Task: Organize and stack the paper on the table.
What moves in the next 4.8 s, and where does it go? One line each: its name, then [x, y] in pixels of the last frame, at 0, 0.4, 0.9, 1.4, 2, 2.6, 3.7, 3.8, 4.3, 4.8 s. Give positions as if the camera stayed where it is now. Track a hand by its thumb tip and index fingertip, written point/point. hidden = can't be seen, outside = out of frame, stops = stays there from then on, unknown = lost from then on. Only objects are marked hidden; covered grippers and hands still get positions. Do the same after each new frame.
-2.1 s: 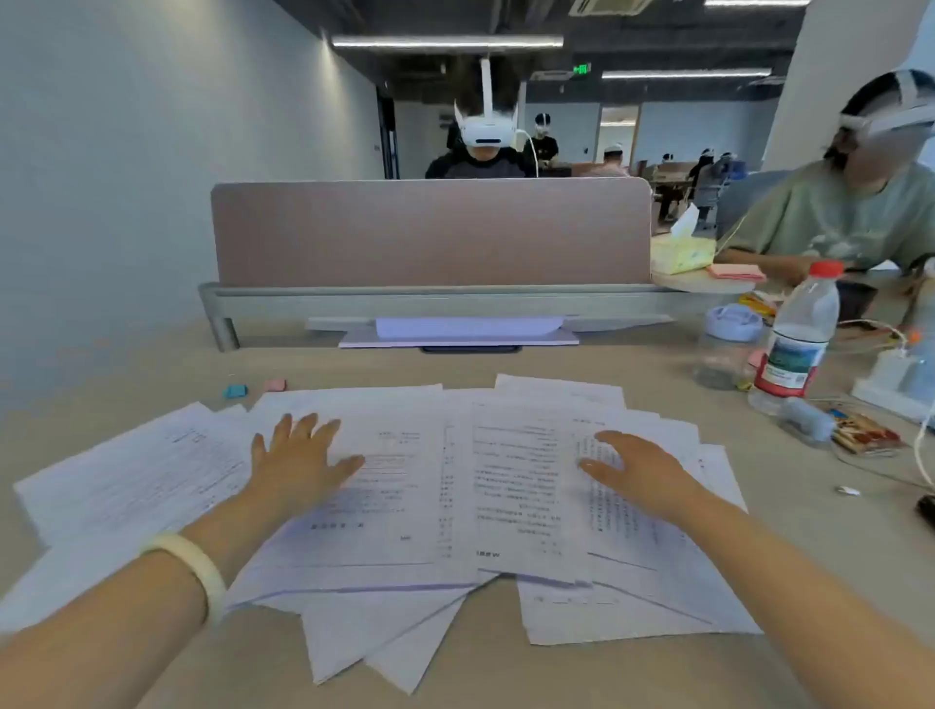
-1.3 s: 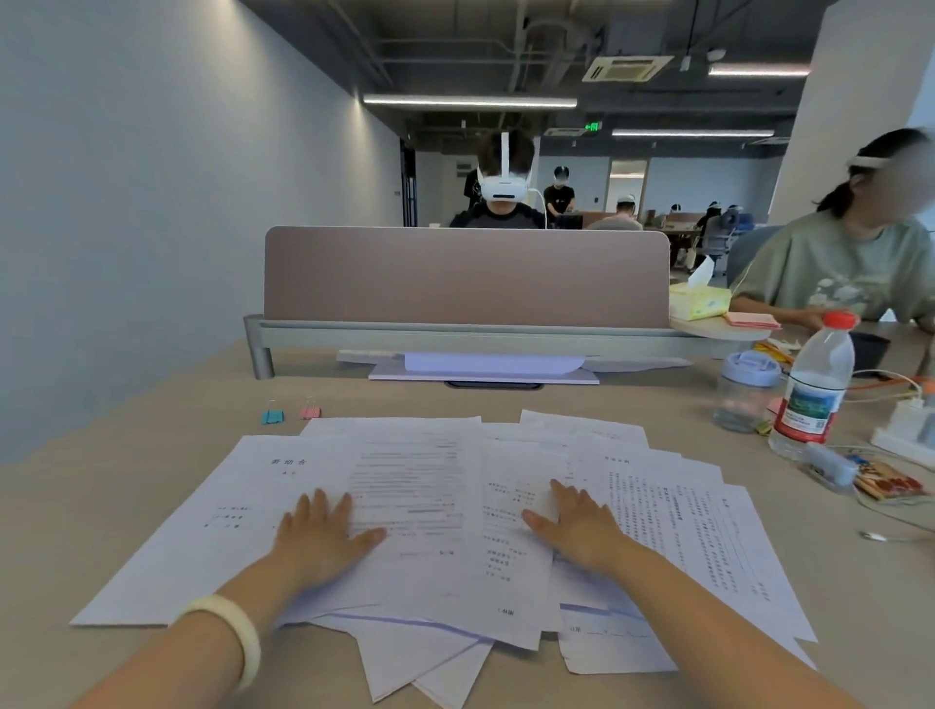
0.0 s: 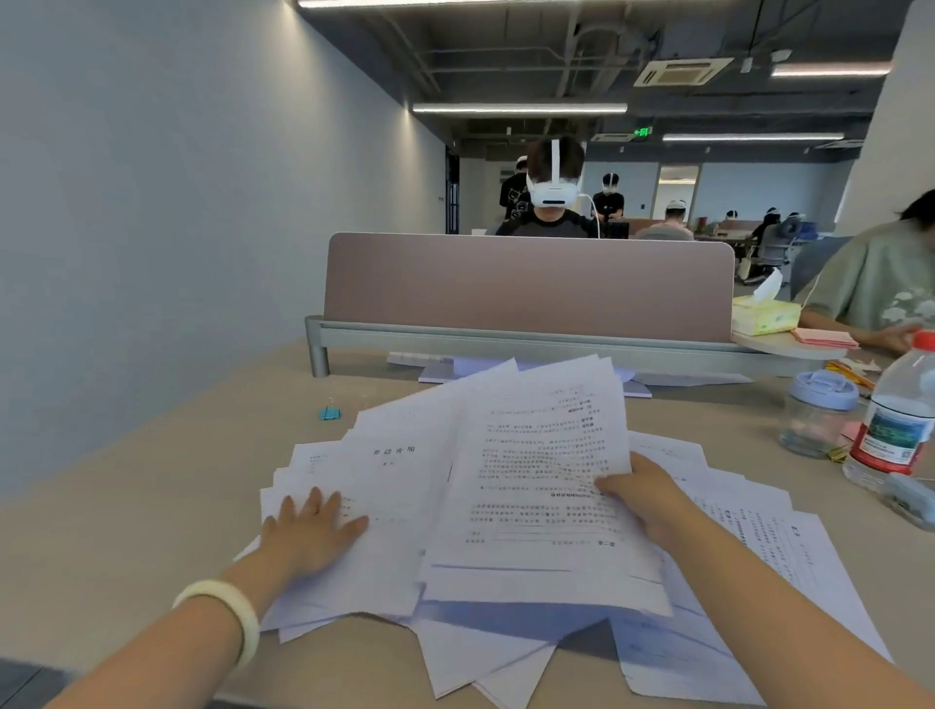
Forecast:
stack of printed white papers: [538, 490] [568, 516] [575, 533] [573, 552] [581, 543] [637, 532] [626, 554] [623, 544] [624, 370] [643, 398]
white title page: [373, 512] [362, 514] [369, 510] [463, 386] [571, 528] [635, 525] hidden hidden hidden hidden
left hand: [356, 517]/[336, 493] [348, 544]/[307, 478] [284, 490]/[275, 476] [381, 386]/[382, 402] [455, 512]/[433, 471] [457, 503]/[466, 499] [491, 501]/[540, 478] [524, 492]/[522, 452] [565, 369]/[561, 348] [595, 371]/[578, 344]
right hand: [599, 487]/[592, 465] [619, 494]/[610, 481] [625, 519]/[623, 499] [646, 472]/[621, 500] [660, 533]/[649, 518] [723, 536]/[704, 526] [690, 544]/[684, 527] [692, 536]/[676, 515] [703, 400]/[711, 359] [715, 369]/[705, 353]

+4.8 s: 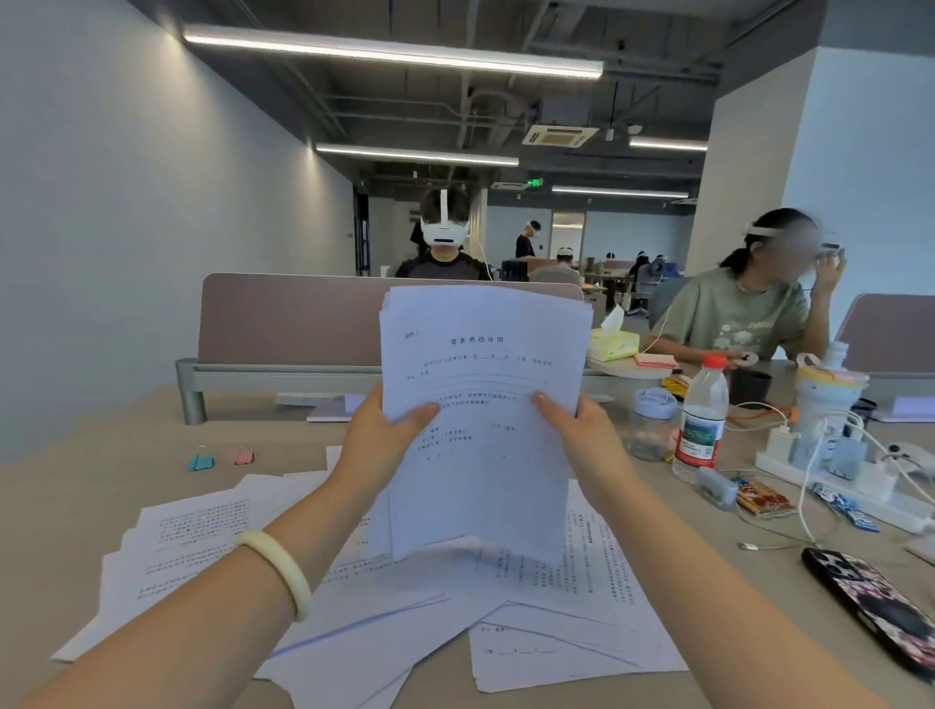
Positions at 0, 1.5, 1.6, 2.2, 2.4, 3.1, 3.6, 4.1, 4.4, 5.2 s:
stack of printed white papers: [482, 421] [349, 468] [349, 474] [409, 503] [405, 507] [362, 547] [419, 481] [543, 580] [540, 595] [577, 393]
white sheet with dense text: [599, 556] [599, 556] [599, 556] [599, 556] [599, 556] [556, 577] [610, 560] hidden hidden hidden
left hand: [438, 400]/[426, 377] [300, 466]/[288, 460] [305, 472]/[290, 465] [352, 487]/[346, 491] [350, 486]/[342, 466] [311, 523]/[315, 501] [367, 478]/[376, 461] [483, 548]/[472, 520] [492, 550]/[464, 533] [513, 437]/[473, 396]
right hand: [535, 392]/[531, 380] [499, 487]/[493, 473] [505, 486]/[499, 478] [446, 491]/[478, 467] [459, 501]/[481, 470] [543, 547]/[573, 513] [676, 533]/[673, 531] [637, 537]/[636, 539] [620, 530]/[621, 528] [654, 350]/[630, 330]

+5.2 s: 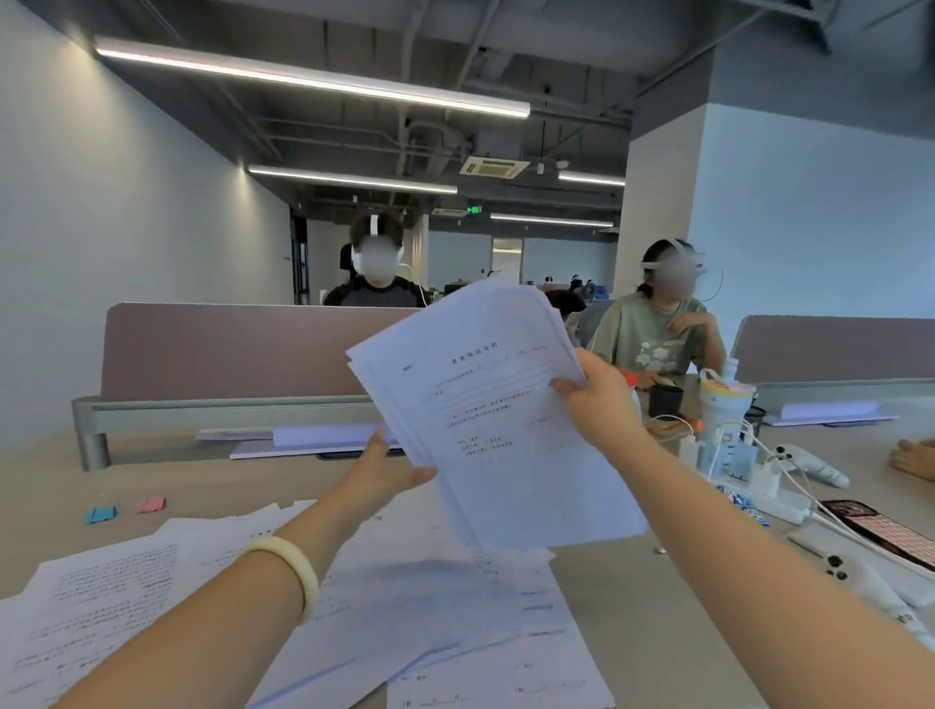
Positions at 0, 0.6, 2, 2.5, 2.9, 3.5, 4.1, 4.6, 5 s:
stack of printed white papers: [497, 417] [384, 479] [277, 568] [291, 613] [345, 610] [391, 595] [351, 566] [384, 457] [386, 470]
left hand: [438, 463]/[400, 424] [330, 463]/[326, 440] [202, 556]/[203, 544] [219, 601]/[205, 581] [279, 601]/[254, 569] [230, 614]/[230, 578] [246, 575]/[218, 553] [304, 450]/[301, 428] [323, 456]/[324, 433]
right hand: [561, 374]/[541, 356] [431, 439]/[437, 424] [332, 528]/[349, 499] [342, 564]/[368, 551] [390, 568]/[401, 553] [441, 558]/[445, 534] [404, 546]/[402, 529] [433, 462]/[435, 428] [436, 459]/[434, 436]

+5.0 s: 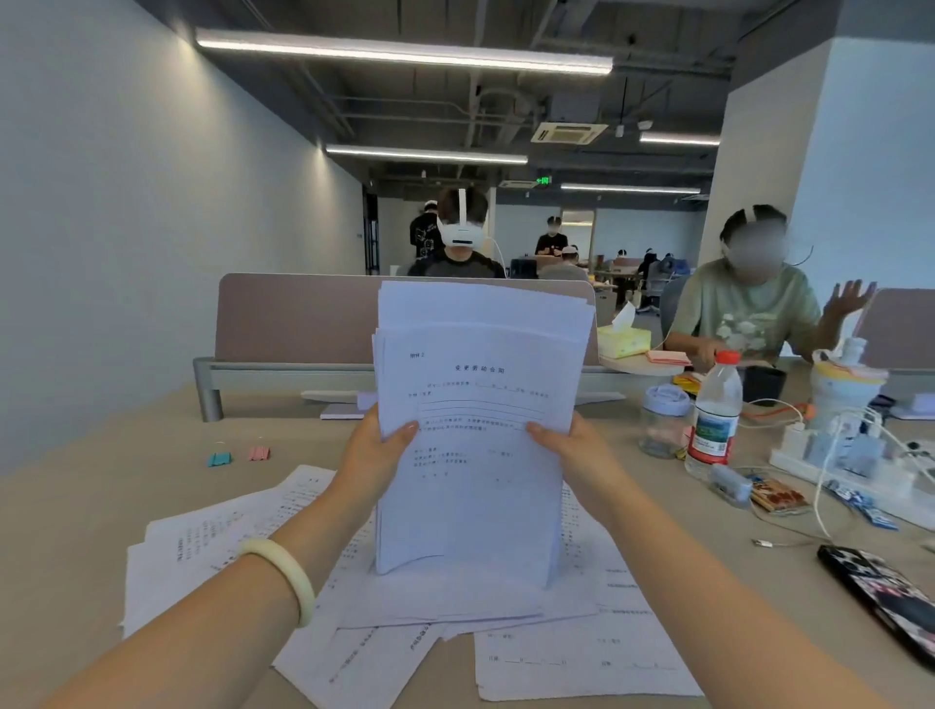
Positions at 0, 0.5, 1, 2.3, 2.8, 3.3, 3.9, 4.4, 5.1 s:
stack of printed white papers: [475, 436] [469, 446] [469, 445] [308, 565] [389, 486] [450, 428] [460, 442] [447, 440] [368, 518]
left hand: [417, 418]/[416, 397] [433, 414]/[411, 388] [423, 408]/[405, 386] [278, 540]/[263, 519] [325, 464]/[323, 452] [379, 430]/[390, 413] [388, 435]/[377, 415] [385, 441]/[376, 420] [315, 526]/[315, 532]
right hand: [525, 428]/[521, 406] [524, 393]/[538, 369] [529, 385]/[535, 368] [351, 514]/[375, 489] [439, 476]/[451, 438] [496, 439]/[480, 407] [497, 420]/[497, 402] [487, 423]/[493, 404] [388, 463]/[383, 445]

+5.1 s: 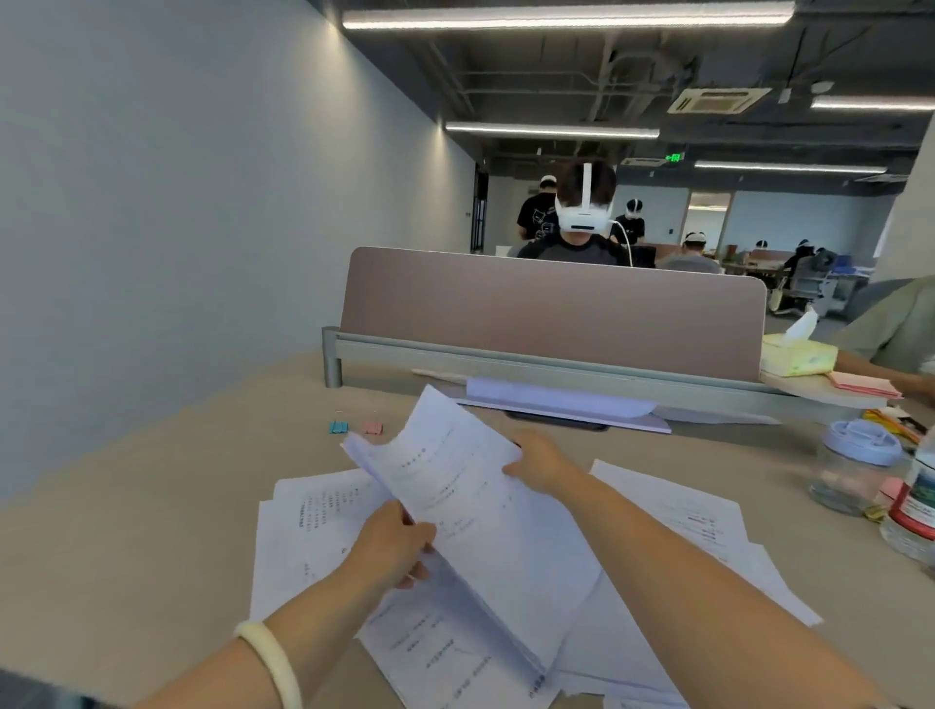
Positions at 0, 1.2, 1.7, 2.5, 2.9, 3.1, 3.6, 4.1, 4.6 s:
stack of printed white papers: [482, 523] [512, 551] [578, 593] [617, 600] [620, 608] [609, 583] [614, 414] [599, 455] [604, 462]
left hand: [431, 524]/[430, 530] [413, 584]/[367, 496] [532, 548]/[502, 515] [551, 525]/[530, 522] [546, 546]/[535, 544] [542, 519]/[539, 501] [545, 408]/[536, 374] [528, 440]/[512, 419] [549, 447]/[544, 423]
right hand: [504, 465]/[500, 443] [555, 496]/[562, 478] [657, 588]/[666, 561] [667, 560]/[678, 550] [674, 553]/[684, 545] [672, 547]/[704, 531] [687, 419]/[696, 396] [669, 459]/[695, 435] [683, 426]/[716, 395]

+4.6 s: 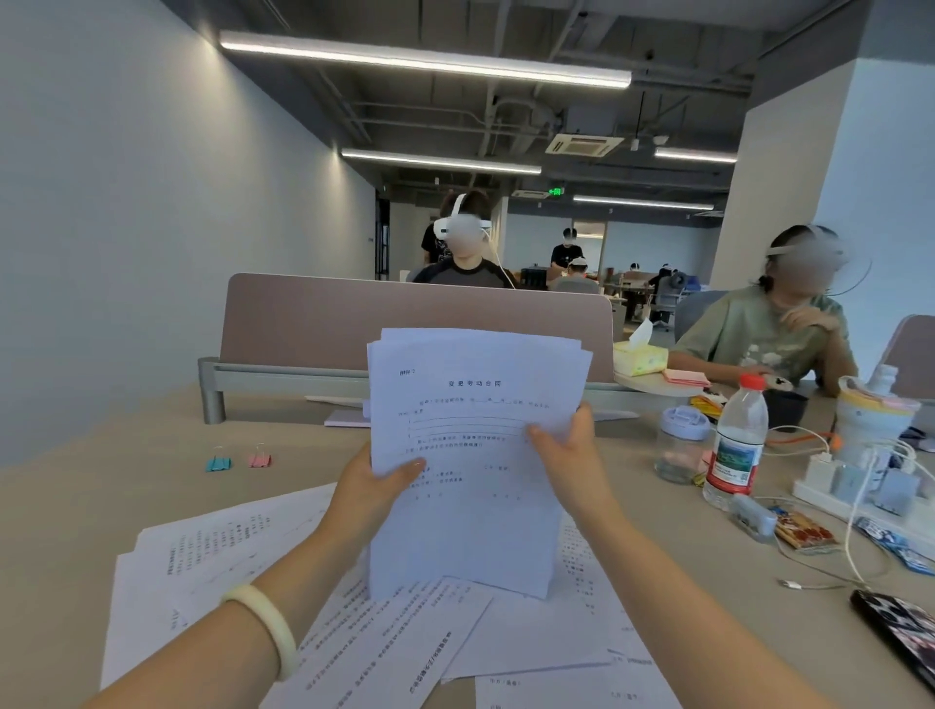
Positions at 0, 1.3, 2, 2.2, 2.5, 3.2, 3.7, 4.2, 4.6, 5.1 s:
stack of printed white papers: [470, 460] [462, 457] [393, 500] [366, 607] [341, 621] [398, 584] [482, 599] [475, 599] [520, 529] [520, 555]
left hand: [423, 453]/[418, 432] [426, 443]/[421, 439] [312, 491]/[305, 450] [277, 615]/[252, 569] [278, 652]/[219, 619] [322, 578]/[245, 552] [423, 570]/[400, 549] [427, 554]/[394, 526] [423, 520]/[394, 502] [445, 535]/[427, 513]
right hand: [530, 421]/[553, 393] [524, 413]/[524, 411] [449, 458]/[431, 439] [404, 527]/[399, 504] [382, 553]/[398, 517] [438, 520]/[445, 497] [529, 559]/[545, 542] [523, 558]/[534, 518] [581, 523]/[578, 498] [584, 545]/[597, 530]

